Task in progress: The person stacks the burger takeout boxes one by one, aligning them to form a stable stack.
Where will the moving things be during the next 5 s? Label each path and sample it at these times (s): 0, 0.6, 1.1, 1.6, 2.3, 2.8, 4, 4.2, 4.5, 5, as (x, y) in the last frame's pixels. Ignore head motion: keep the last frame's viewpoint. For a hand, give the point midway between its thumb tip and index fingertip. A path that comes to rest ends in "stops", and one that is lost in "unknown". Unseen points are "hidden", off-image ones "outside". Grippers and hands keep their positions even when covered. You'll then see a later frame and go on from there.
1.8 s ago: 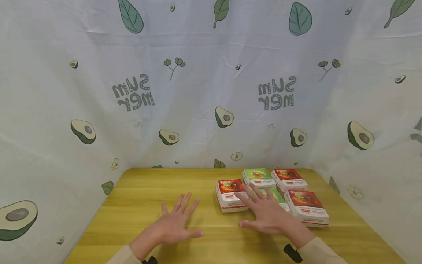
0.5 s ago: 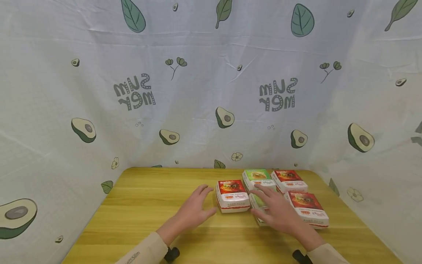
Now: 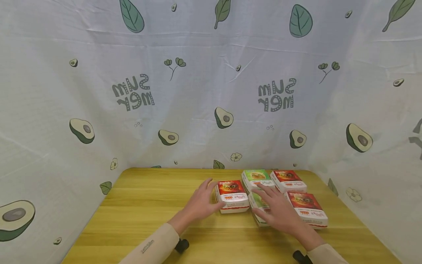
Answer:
red and white burger box: (232, 196) (232, 196) (232, 196) (232, 195) (226, 197) (220, 198) (209, 196) stops
left hand: (230, 193) (239, 190) (242, 193) (242, 196) (235, 198) (228, 198) (216, 197) stops
right hand: (261, 201) (261, 201) (263, 203) (263, 204) (263, 205) (263, 205) (262, 207) (261, 208) (260, 211) (265, 214)

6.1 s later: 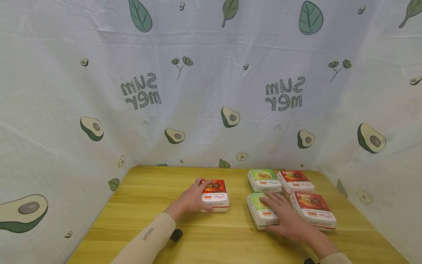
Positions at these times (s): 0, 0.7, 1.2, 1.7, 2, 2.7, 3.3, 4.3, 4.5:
green and white burger box: (266, 210) (258, 203) (248, 194) (240, 189) (236, 188) (228, 185) (226, 184) stops
right hand: (270, 215) (262, 207) (253, 198) (246, 194) (241, 192) (232, 190) (230, 189) stops

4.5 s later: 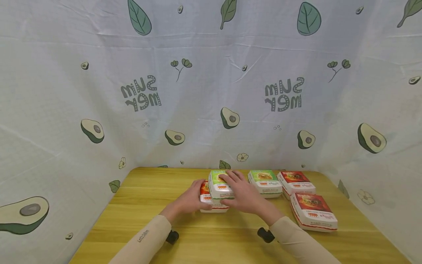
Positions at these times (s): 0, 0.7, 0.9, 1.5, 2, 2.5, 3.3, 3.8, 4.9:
green and white burger box: (224, 186) (222, 185) (222, 185) (220, 185) (219, 185) stops

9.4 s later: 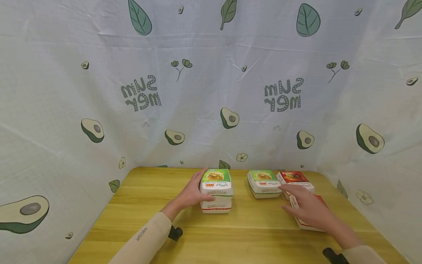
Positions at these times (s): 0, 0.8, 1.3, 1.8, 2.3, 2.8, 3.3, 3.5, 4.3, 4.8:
right hand: (289, 199) (303, 203) (309, 206) (312, 209) (313, 213) stops

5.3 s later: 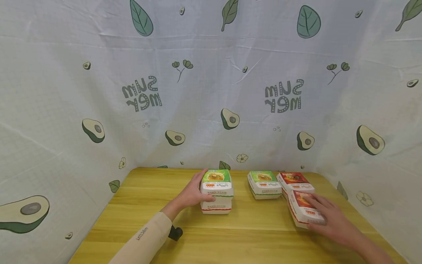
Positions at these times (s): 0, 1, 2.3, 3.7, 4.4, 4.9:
red and white burger box: (310, 209) (302, 205) (283, 193) (261, 181) (252, 176) (247, 174)
right hand: (313, 212) (305, 208) (288, 196) (266, 185) (258, 180) (253, 178)

